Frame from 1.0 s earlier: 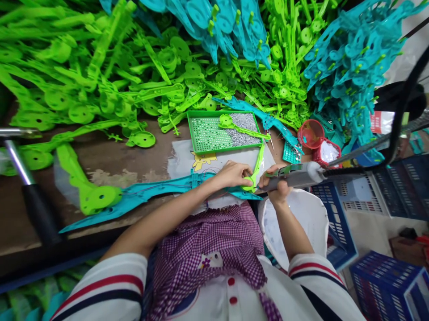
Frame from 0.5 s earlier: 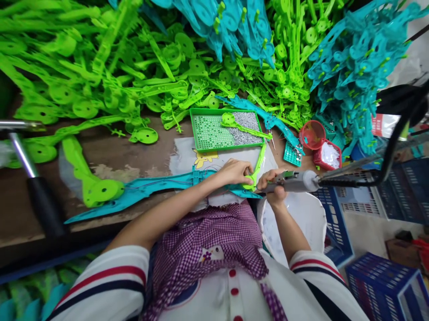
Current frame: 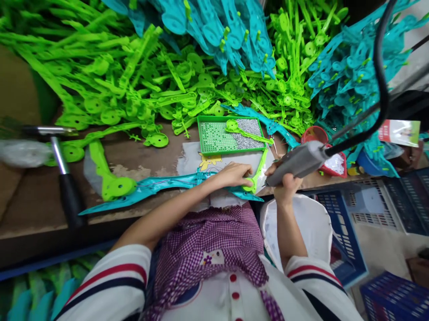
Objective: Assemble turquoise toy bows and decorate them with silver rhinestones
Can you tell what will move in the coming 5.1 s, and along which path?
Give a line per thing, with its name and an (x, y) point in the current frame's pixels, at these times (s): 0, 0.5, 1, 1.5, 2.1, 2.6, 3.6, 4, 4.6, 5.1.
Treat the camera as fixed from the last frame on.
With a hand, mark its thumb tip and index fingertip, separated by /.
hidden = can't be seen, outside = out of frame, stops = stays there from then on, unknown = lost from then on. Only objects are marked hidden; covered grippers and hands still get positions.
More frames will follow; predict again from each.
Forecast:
gray electric screwdriver: (296, 163) (278, 126) (268, 112) stops
turquoise bow base with green arms: (194, 181) (199, 186) (197, 185) (196, 186) (182, 183) (183, 185) (189, 181) stops
left hand: (251, 182)/(251, 175) (213, 173)/(218, 165) (210, 172)/(212, 170) (205, 174)/(204, 174) (200, 191)/(208, 188) (208, 183)/(209, 185) (207, 186)/(208, 187) (207, 186)/(209, 185) (206, 185)/(207, 185) (206, 185)/(205, 186)
right hand: (283, 174)/(272, 169) (263, 143)/(270, 129) (203, 212)/(208, 208) (216, 203)/(214, 201) (196, 170)/(192, 176) (188, 166)/(185, 169) (210, 177)/(209, 178) (216, 182)/(213, 183) (210, 173)/(208, 171) (208, 177)/(206, 177)

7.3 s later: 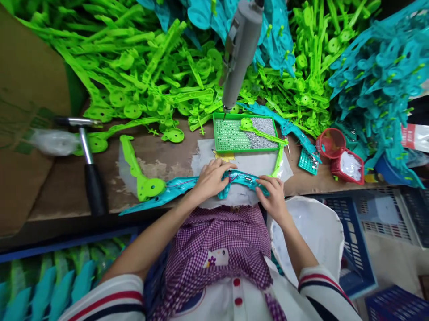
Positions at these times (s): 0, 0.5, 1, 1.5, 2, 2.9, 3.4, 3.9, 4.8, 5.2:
left hand: (228, 178)/(237, 169) (228, 176)/(247, 174) (229, 176)/(246, 177) (229, 177)/(246, 175) (229, 179)/(245, 176) (230, 179)/(245, 176) (229, 179)/(244, 176) (229, 180)/(244, 176) (230, 179)/(237, 177) (229, 179)/(239, 175)
right hand: (258, 188)/(256, 180) (257, 182)/(254, 176) (256, 181)/(253, 178) (253, 179)/(252, 179) (254, 179)/(251, 178) (254, 179)/(251, 179) (253, 177)/(253, 178) (253, 181)/(250, 177) (243, 174)/(248, 177) (244, 174)/(248, 176)

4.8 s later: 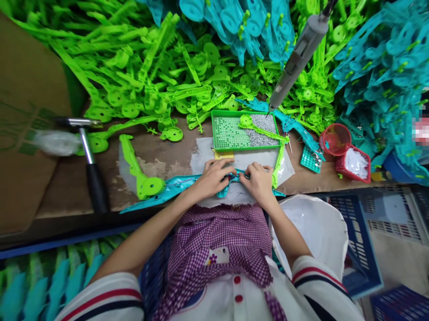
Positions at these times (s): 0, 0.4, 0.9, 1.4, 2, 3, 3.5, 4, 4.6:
left hand: (227, 178)/(236, 175) (227, 177)/(237, 173) (229, 178)/(237, 175) (228, 177)/(236, 173) (228, 178)/(236, 175) (229, 177)/(233, 176) (231, 196)/(234, 174) (229, 195)/(232, 173) (226, 187)/(231, 172)
right hand: (241, 172)/(246, 175) (242, 172)/(247, 174) (241, 171)/(246, 175) (240, 172)/(240, 170) (239, 172)/(236, 171) (241, 174)/(237, 173) (240, 178)/(236, 173) (253, 184)/(250, 174) (300, 145)/(294, 143)

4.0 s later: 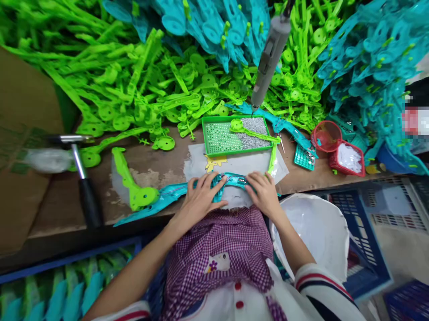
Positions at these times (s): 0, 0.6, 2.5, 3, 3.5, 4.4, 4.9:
turquoise bow cover shell: hidden hidden hidden outside outside (289, 91) (276, 99)
left hand: (225, 200)/(226, 178) (221, 192)/(225, 177) unknown
right hand: (247, 187)/(244, 177) (289, 145)/(284, 143) (222, 29)/(228, 36) outside/(238, 5) (257, 30)/(266, 31) (305, 194)/(306, 180) unknown

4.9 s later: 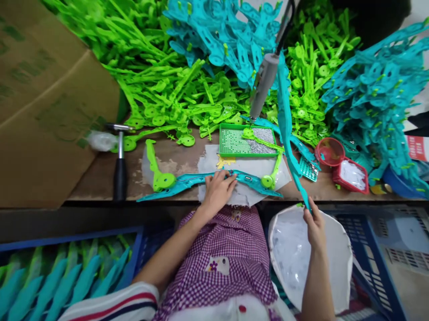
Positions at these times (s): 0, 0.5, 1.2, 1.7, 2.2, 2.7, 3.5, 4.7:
turquoise bow cover shell: (285, 113) (274, 117) (217, 102) (223, 112) (220, 118) (235, 154) (229, 176) (224, 179)
left hand: (235, 181)/(238, 176) (263, 184)/(263, 178) (259, 181)/(259, 179) (260, 181)/(260, 182) (255, 182)/(256, 177) (174, 165)/(148, 136) (155, 181)/(157, 171) (155, 197)/(153, 191)

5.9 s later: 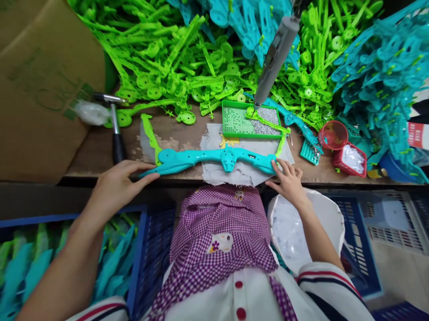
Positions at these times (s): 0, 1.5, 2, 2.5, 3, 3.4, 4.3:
gray electric screwdriver: (276, 61) (276, 61) (276, 61) (276, 61) (276, 61) (271, 80) (273, 93)
left hand: (157, 175)/(153, 165) (214, 161)/(214, 152) stops
right hand: (270, 180)/(272, 162) (300, 144)/(298, 142) (252, 149)/(248, 151) (249, 155)/(245, 146) (270, 112)/(271, 101) (260, 73)/(256, 80) (267, 92)/(258, 100)

